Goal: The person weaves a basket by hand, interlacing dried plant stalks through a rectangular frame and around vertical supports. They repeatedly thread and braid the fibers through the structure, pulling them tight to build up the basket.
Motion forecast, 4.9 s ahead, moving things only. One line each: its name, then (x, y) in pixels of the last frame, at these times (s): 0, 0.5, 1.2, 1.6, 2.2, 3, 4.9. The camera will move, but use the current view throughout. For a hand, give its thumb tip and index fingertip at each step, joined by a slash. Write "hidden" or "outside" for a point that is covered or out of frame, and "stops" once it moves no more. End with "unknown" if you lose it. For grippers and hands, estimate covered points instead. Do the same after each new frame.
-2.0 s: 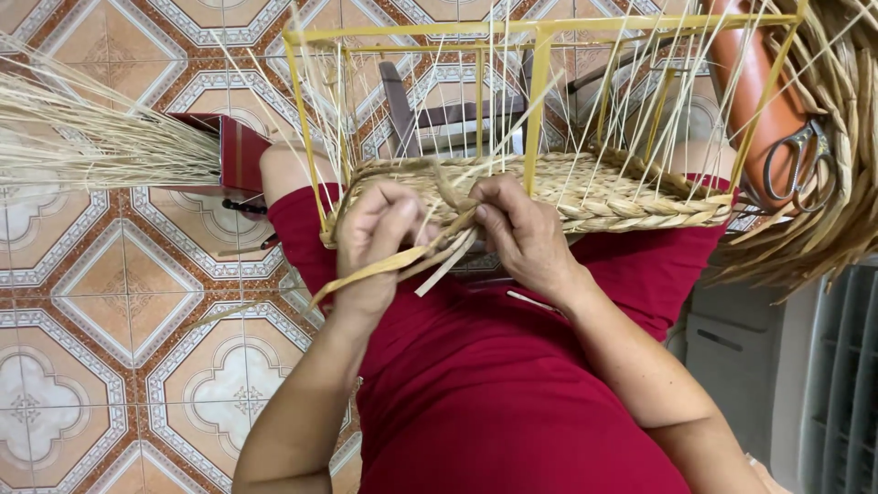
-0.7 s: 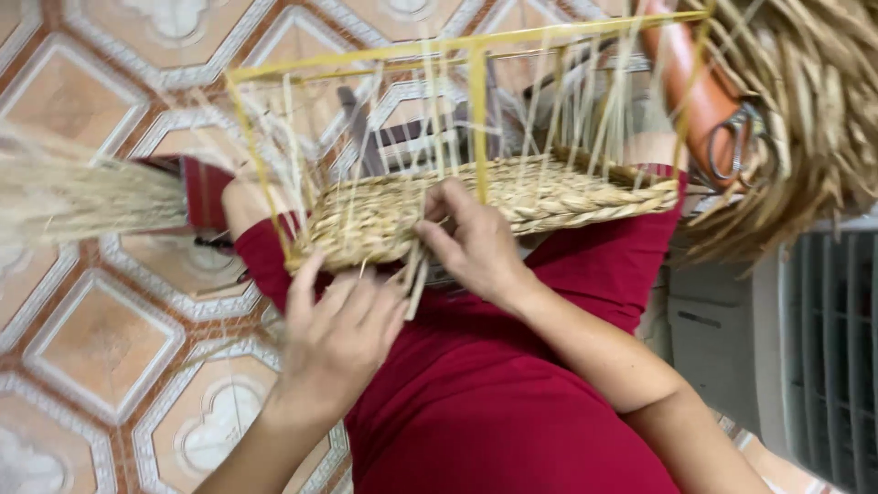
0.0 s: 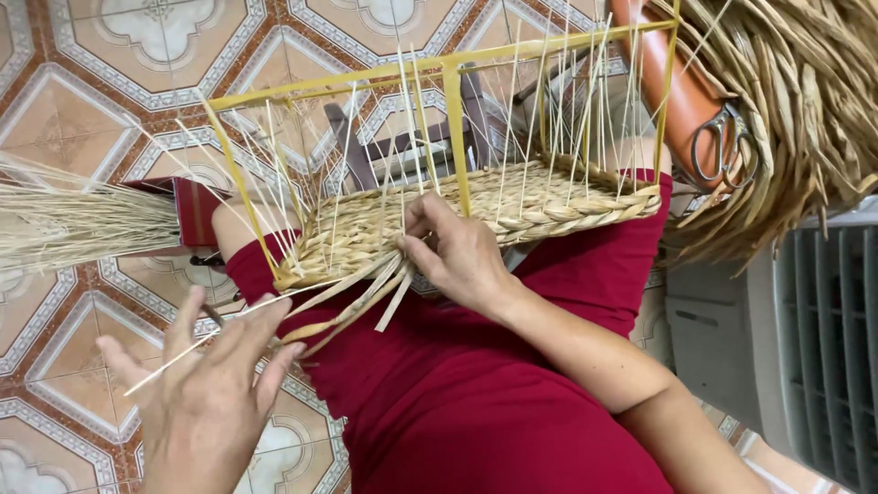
woven basket with yellow rectangular frame: (453, 172) (465, 176) (456, 175) (455, 170) (463, 154) stops
long dried plant stalk: hidden hidden hidden hidden (747, 31) (483, 222) hidden
left hand: (299, 356)/(283, 308) (290, 355)/(252, 345) (360, 274)/(337, 234) (300, 270)/(289, 245) (294, 259)/(290, 246) (493, 234)/(505, 211) (161, 443)/(173, 422)
right hand: (404, 238)/(416, 225) (399, 251)/(411, 234) (409, 238)/(416, 217) (788, 47)/(770, 49) (738, 36)/(740, 32) (598, 185)/(599, 174) (830, 112)/(811, 127)

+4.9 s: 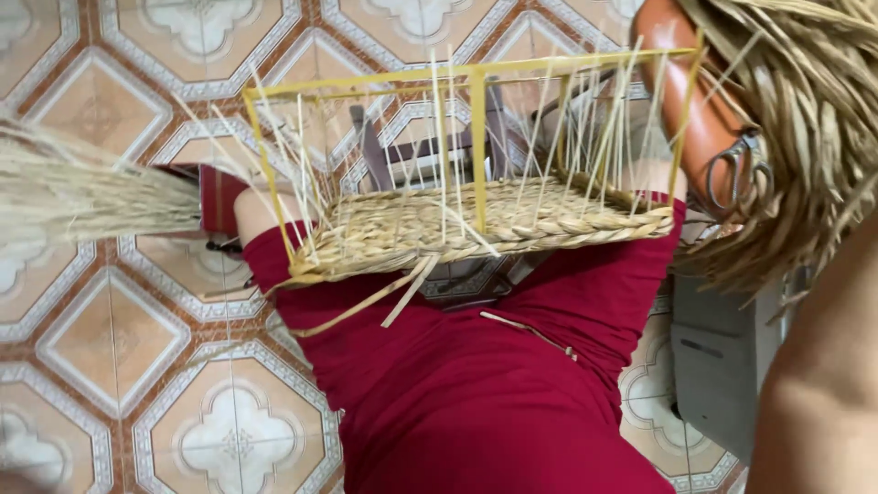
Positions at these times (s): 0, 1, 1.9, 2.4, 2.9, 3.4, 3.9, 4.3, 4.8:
woven basket with yellow rectangular frame: (473, 178) (491, 161) stops
long dried plant stalk: hidden (308, 268) (297, 280) (353, 201) (411, 120) (380, 284) (291, 338) (260, 317) (284, 201)
left hand: (153, 434)/(166, 416) (420, 249)/(415, 235) (404, 263)/(398, 255) (378, 265)/(360, 245) (402, 226)/(400, 222) (371, 264)/(364, 249) (380, 279)/(372, 271) (373, 258)/(364, 246) (361, 249)/(357, 256)
right hand: (845, 164)/(826, 177) (458, 257)/(463, 251) (432, 217)/(436, 215) (406, 248)/(403, 233) (423, 227)/(422, 216) (398, 242)/(393, 235) (403, 222)/(404, 214) (404, 238)/(399, 224) (379, 238)/(381, 222)

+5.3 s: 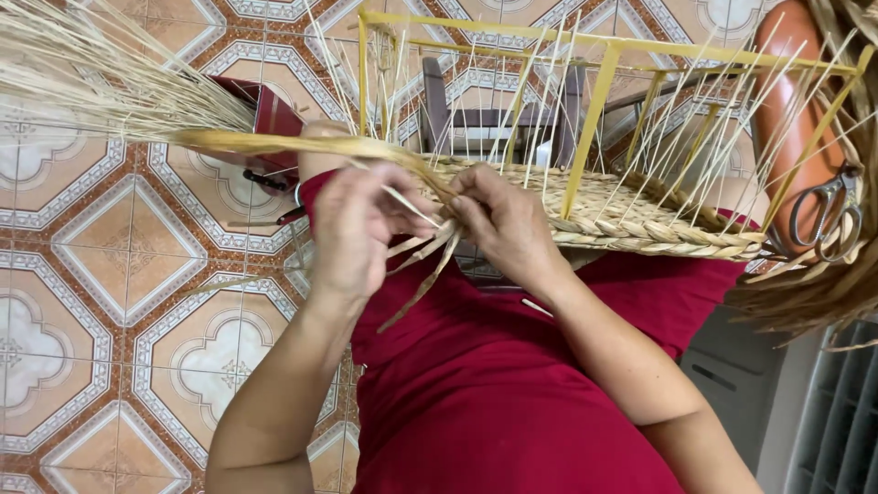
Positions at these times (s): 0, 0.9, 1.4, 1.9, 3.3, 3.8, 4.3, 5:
long dried plant stalk: (316, 144) (310, 219) (311, 217) (312, 215) (199, 226) (309, 110) (259, 168) (371, 217)
left hand: (378, 172)/(402, 172) (410, 237)/(402, 217) (395, 218)/(371, 202) (417, 174)/(422, 169) (362, 236)/(354, 201) (397, 182)/(408, 193) (327, 179)/(339, 144) (357, 233)/(347, 208)
right hand: (457, 200)/(456, 192) (462, 204)/(468, 200) (430, 208)/(439, 201) (442, 204)/(446, 196) (388, 228)/(389, 204) (416, 198)/(419, 183) (400, 203)/(390, 199) (381, 221)/(380, 196)

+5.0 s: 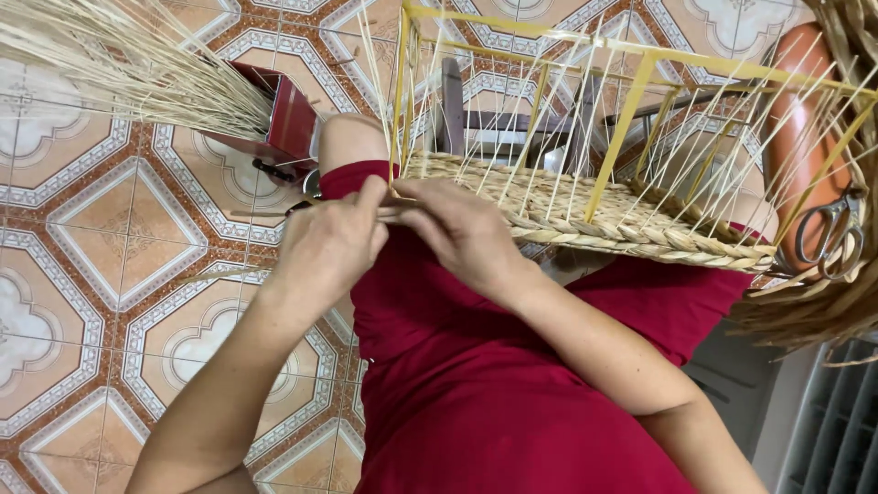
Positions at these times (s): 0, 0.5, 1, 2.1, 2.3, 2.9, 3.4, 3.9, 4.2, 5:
woven basket with yellow rectangular frame: (604, 165) (599, 172) (601, 173) (608, 175) (608, 175) (608, 175) (608, 175) (604, 182) stops
long dried plant stalk: (388, 211) (379, 213) (390, 212) (362, 214) (362, 214) (362, 214) (362, 214) (362, 214) (362, 214) hidden
long dried plant stalk: hidden hidden hidden outside outside (519, 235) (347, 290) (258, 193) (347, 207) (370, 198)
left hand: (376, 225)/(368, 200) (354, 174)/(373, 178) (384, 177)/(400, 166) (281, 187)/(268, 170) (312, 200)/(303, 189) (590, 263)/(604, 229) (263, 206)/(286, 212) (250, 197)/(266, 183) (368, 203)/(372, 192) (390, 203)/(390, 200)
right hand: (404, 214)/(405, 189) (406, 193)/(422, 165) (401, 195)/(400, 193) outside outside (587, 315)/(585, 294) (484, 328)/(472, 304) (407, 213)/(412, 193) (414, 209)/(418, 188) (415, 209)/(411, 174)

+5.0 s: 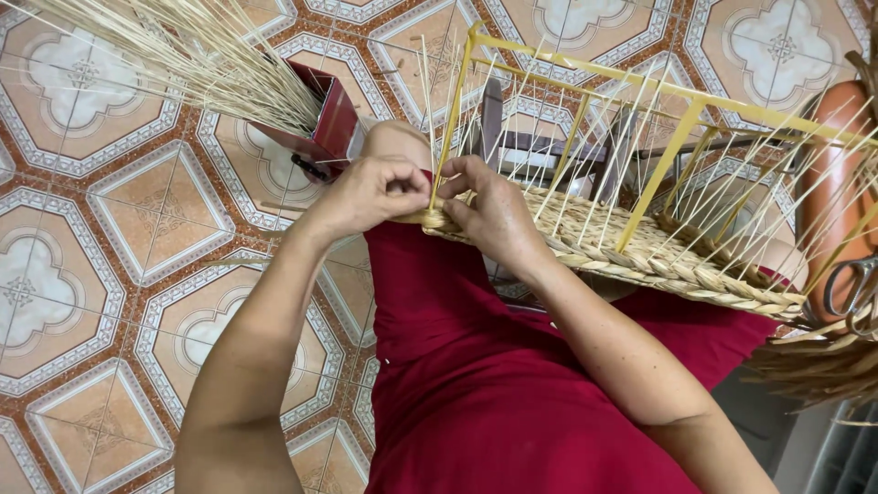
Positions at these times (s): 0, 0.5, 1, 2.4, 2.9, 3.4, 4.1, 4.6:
woven basket with yellow rectangular frame: (637, 200) (631, 198) (630, 197) (547, 168) (586, 179) stops
long dried plant stalk: (405, 189) (398, 204) (420, 205) (540, 338) (610, 313) (708, 337) (682, 349) (617, 308)
left hand: (424, 197)/(423, 194) (419, 235)/(397, 207) (416, 205)/(417, 190) (381, 169)/(383, 130) (495, 206)/(490, 167) (690, 319)/(686, 317) (863, 363)/(856, 336) (735, 335)/(758, 212)
right hand: (447, 204)/(447, 171) (453, 206)/(443, 165) (456, 205)/(440, 163) (729, 351)/(736, 319) (797, 329)/(850, 282) (799, 349)/(832, 323) (816, 329)/(828, 312) (785, 341)/(789, 313)

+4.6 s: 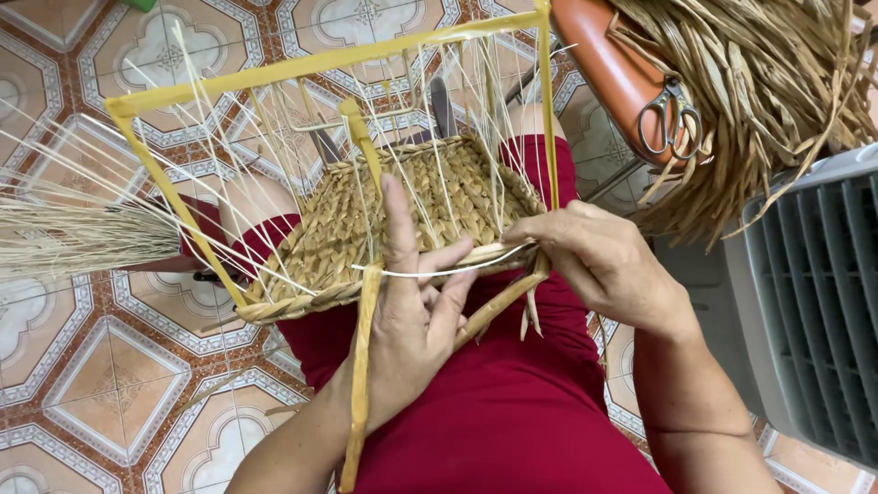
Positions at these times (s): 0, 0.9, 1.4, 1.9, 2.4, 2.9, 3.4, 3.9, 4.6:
long dried plant stalk: (368, 309) (290, 317) (294, 332) (283, 332) (271, 356) (260, 405) (253, 395) (281, 392) (312, 361)
left hand: (473, 273)/(394, 178) (566, 313)/(514, 273) (493, 267)/(482, 260) (505, 296)/(495, 263) (514, 227)/(511, 225) (500, 290)/(497, 260) (507, 228)/(521, 225) (486, 312)/(485, 263) (473, 295)/(476, 265)
right hand: (542, 244)/(520, 224) (555, 196)/(561, 189) (532, 271)/(512, 225) (532, 231)/(536, 212) (552, 237)/(550, 214) (550, 233)/(548, 214) (548, 229)/(541, 207) (513, 243)/(510, 229) (533, 234)/(537, 211)

